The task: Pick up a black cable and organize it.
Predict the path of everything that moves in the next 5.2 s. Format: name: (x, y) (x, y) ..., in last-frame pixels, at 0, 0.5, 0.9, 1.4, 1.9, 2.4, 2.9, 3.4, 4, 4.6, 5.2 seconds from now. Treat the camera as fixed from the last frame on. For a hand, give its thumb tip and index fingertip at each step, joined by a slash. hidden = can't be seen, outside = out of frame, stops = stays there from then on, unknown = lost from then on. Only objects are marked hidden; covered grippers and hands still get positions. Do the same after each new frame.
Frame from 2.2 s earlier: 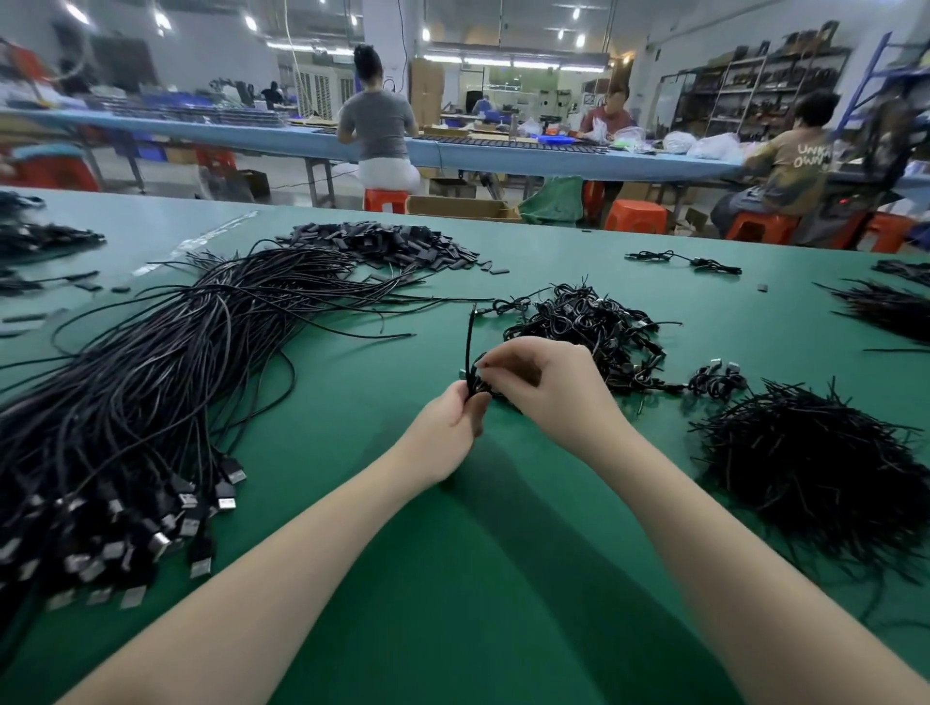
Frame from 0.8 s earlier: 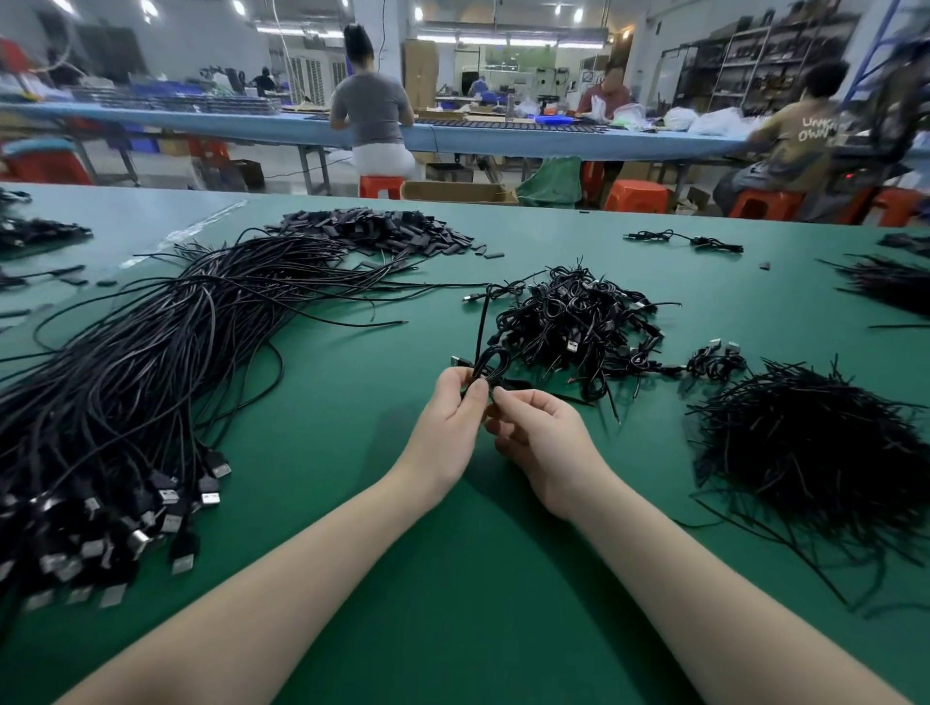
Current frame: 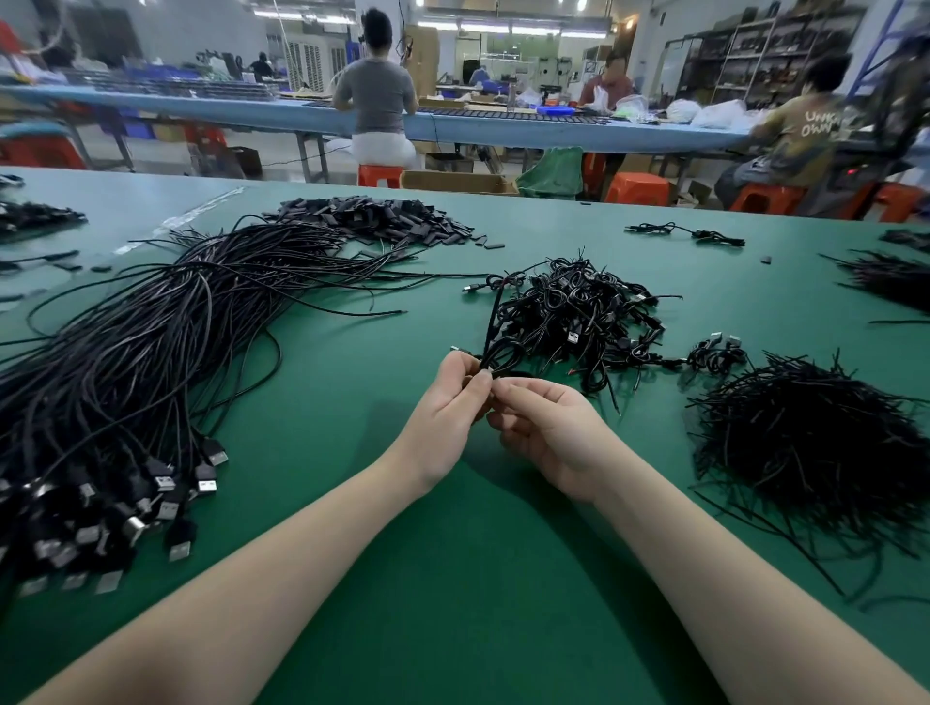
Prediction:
black USB cable: (490, 363) (489, 372) (454, 406) (490, 387) (511, 371) (478, 380) (503, 370) (476, 375) hidden hidden hidden
left hand: (485, 371)/(484, 385) (481, 369)/(486, 382) (483, 387)/(466, 414) (488, 374)/(526, 360) (502, 407)/(524, 375) (475, 369)/(491, 337) (511, 361)/(516, 388) (491, 371)/(490, 403) (334, 297)/(329, 263) (170, 286)/(160, 312) (518, 247)/(515, 271)
right hand: (490, 385)/(483, 393) (495, 382)/(494, 390) (509, 400)/(507, 403) (513, 374)/(510, 380) (528, 375)/(524, 378) (509, 375)/(508, 384) (524, 363)/(524, 376) (513, 368)/(513, 372) (493, 392)/(499, 346) (495, 405)/(489, 396) (479, 303)/(530, 202)

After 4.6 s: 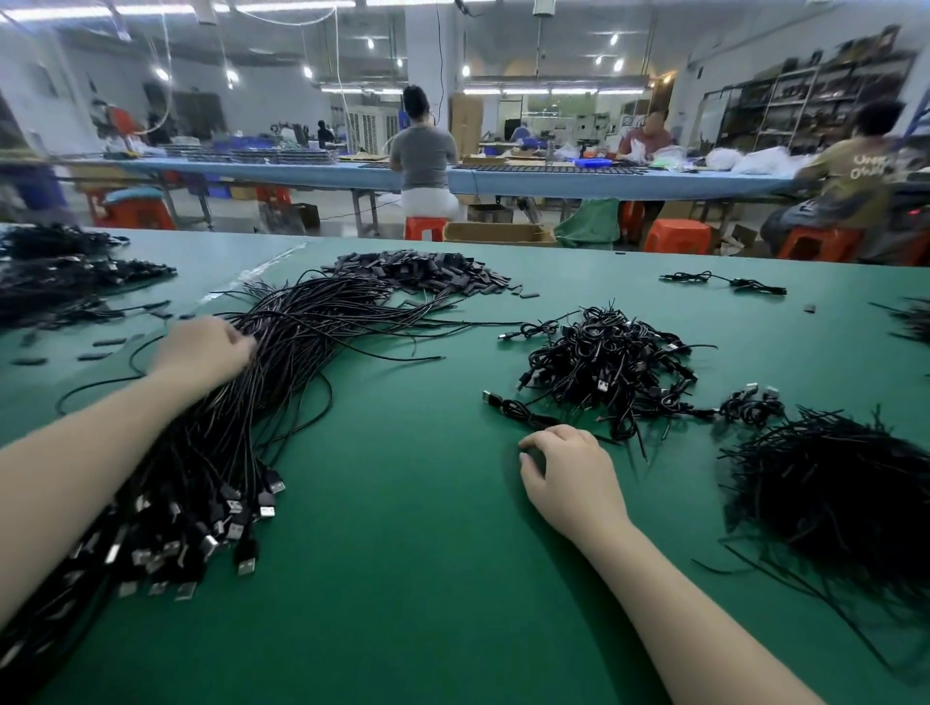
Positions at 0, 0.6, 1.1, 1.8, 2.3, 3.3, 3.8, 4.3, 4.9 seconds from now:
black USB cable: hidden (410, 387) (581, 480) (599, 562) (470, 386) (466, 402) (462, 392) (479, 348) (515, 375)
left hand: (248, 335)/(238, 356) (543, 310)/(542, 330) (456, 343)/(459, 338) (523, 339)/(531, 327) (454, 239)/(501, 259) (523, 361)/(539, 423) (515, 365)/(510, 444) (493, 255)/(490, 286) (521, 308)/(524, 347)
right hand: (526, 448)/(521, 440) (509, 357)/(555, 271) (589, 345)/(575, 361) (521, 361)/(502, 375) (479, 421)/(464, 464) (568, 312)/(564, 359) (555, 346)/(562, 383) (509, 387)/(485, 379) (534, 371)/(515, 375)

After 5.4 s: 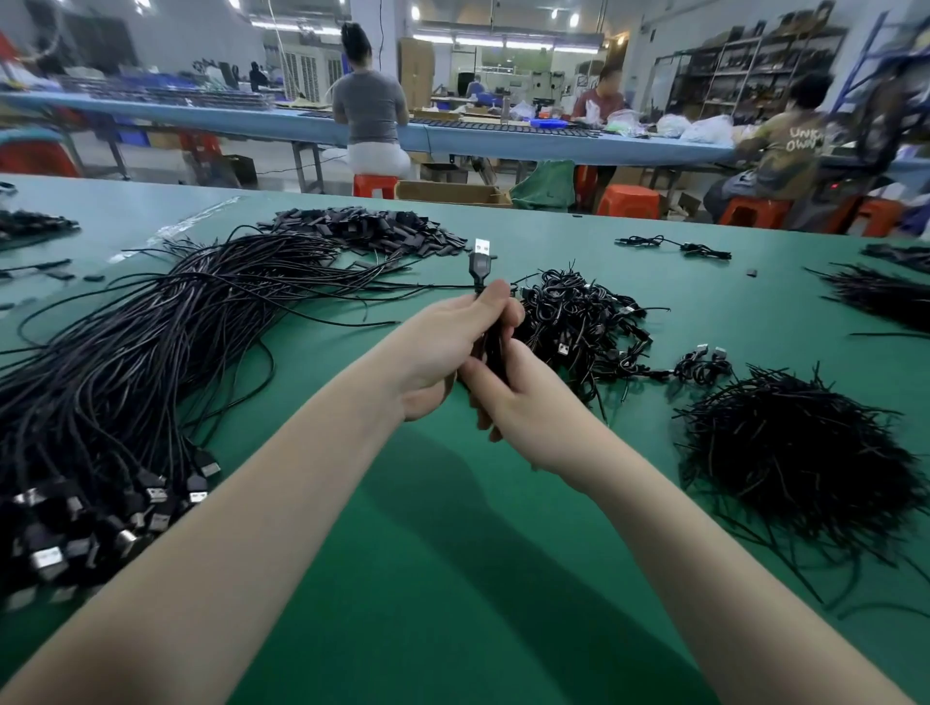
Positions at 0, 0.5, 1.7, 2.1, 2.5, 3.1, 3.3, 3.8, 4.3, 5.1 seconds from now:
black USB cable: (490, 337) (506, 361) (543, 423) (466, 366) (468, 372) (465, 376) (470, 379) (496, 428) (474, 373) (481, 382)
black twist tie: hidden hidden hidden hidden (643, 477) (473, 381) (480, 378) (491, 419) (481, 387) (479, 396)
left hand: (505, 278)/(515, 323) (517, 311)/(540, 348) (532, 429)/(516, 458) (468, 374)/(455, 417) (465, 372)/(465, 415) (473, 383)/(465, 413) (480, 394)/(470, 417) (497, 421)/(478, 433) (475, 381)/(471, 404) (472, 386)/(471, 401)
right hand: (453, 356)/(471, 370) (497, 369)/(492, 395) (552, 412)/(548, 384) (645, 534)/(662, 520) (629, 480)/(643, 486) (476, 386)/(473, 382) (488, 377)/(481, 375) (484, 406)/(471, 410) (481, 389)/(511, 381) (476, 400)/(475, 414)

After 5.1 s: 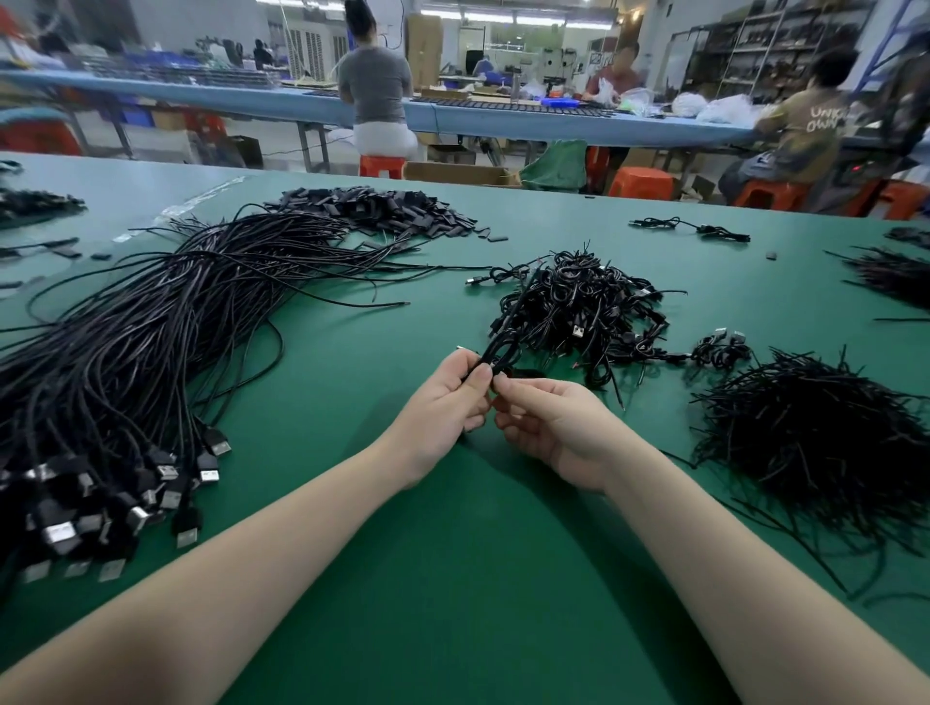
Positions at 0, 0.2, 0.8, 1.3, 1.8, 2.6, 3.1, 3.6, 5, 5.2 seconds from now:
black twist tie: (494, 376) (499, 377) (498, 380) (505, 353) (511, 347) (521, 342) (509, 348) (497, 353) (513, 359) (509, 358)
left hand: (486, 366)/(485, 381) (488, 369)/(487, 383) (492, 367)/(484, 398) (484, 351)/(512, 348) (494, 381)/(512, 365) (475, 369)/(519, 339) (490, 349)/(499, 334) (493, 327)/(489, 313) (506, 357)/(512, 370) (505, 345)/(514, 368)
right hand: (491, 381)/(489, 394) (498, 382)/(503, 396) (519, 389)/(516, 389) (512, 353)/(513, 363) (526, 351)/(526, 353) (531, 345)/(526, 344) (513, 353)/(508, 352) (506, 357)/(500, 355) (524, 363)/(517, 361) (524, 363)/(520, 363)

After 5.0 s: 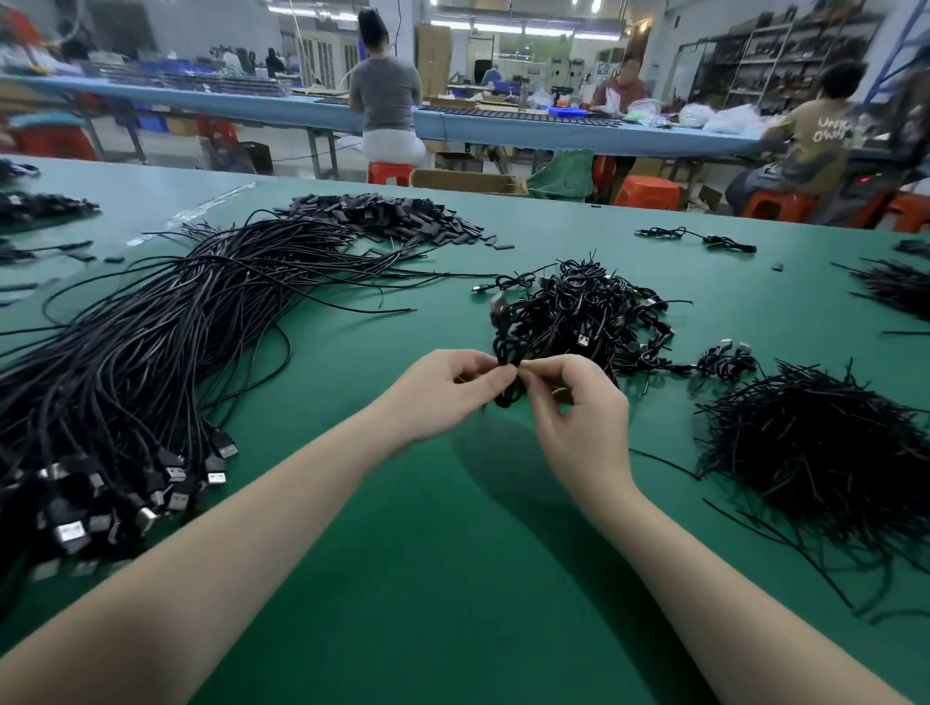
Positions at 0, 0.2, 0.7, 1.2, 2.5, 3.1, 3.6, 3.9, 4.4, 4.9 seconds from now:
black USB cable: (509, 368) (506, 367) (472, 285) hidden hidden hidden hidden hidden hidden hidden
black USB cable: hidden hidden hidden hidden hidden hidden hidden (47, 95) (472, 353) (576, 394)
pile of bundled black cables: (586, 315) (586, 315) (586, 315) (617, 310) (616, 280) (577, 269) stops
left hand: (512, 366)/(517, 379) (511, 354)/(519, 377) (473, 281)/(479, 301) (546, 413)/(625, 336) (523, 302)/(576, 310) (179, 314)/(147, 305) (143, 306)/(114, 318) (59, 100)/(76, 124) (536, 264)/(549, 228) (495, 250)/(457, 319)
right hand: (529, 373)/(522, 370) (530, 372)/(525, 372) (466, 429)/(454, 398) (466, 430)/(453, 425) (472, 431)/(471, 444) (474, 428)/(458, 429) (479, 428)/(465, 428) (478, 427)/(465, 425) (504, 288)/(527, 180) (560, 256)/(550, 296)

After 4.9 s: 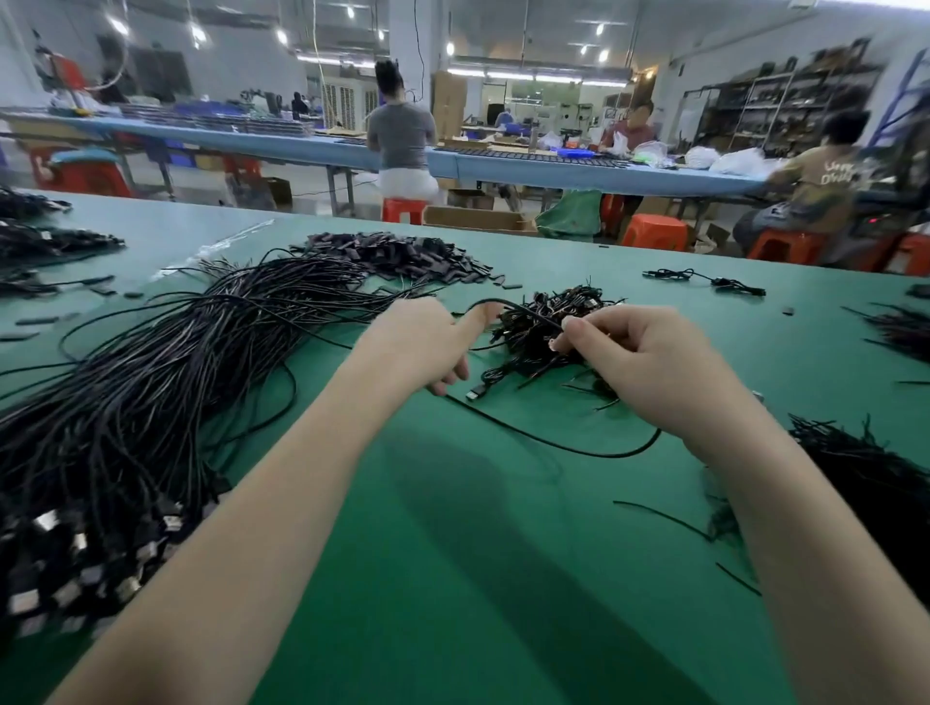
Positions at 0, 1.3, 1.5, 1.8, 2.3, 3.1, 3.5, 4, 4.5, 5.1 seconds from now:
black USB cable: (581, 451) (468, 349) (496, 301) (469, 302) (496, 303) (514, 372) (528, 366) (548, 366) (549, 352) (571, 360)
left hand: (500, 301)/(461, 367) (524, 293)/(520, 375) (504, 243)/(550, 287) (506, 244)/(527, 314) (507, 236)/(550, 272) (548, 307)/(551, 354) (566, 307)/(585, 338) (568, 313)/(592, 345) (557, 318)/(583, 340) (529, 360)/(525, 288)
right hand: (564, 313)/(555, 352) (541, 351)/(562, 397) (544, 316)/(521, 348) (535, 378)/(558, 421) (502, 368)/(484, 401) (521, 370)/(512, 373) (540, 361)/(524, 376) (501, 376)/(515, 382) (532, 357)/(533, 378) (598, 378)/(606, 387)

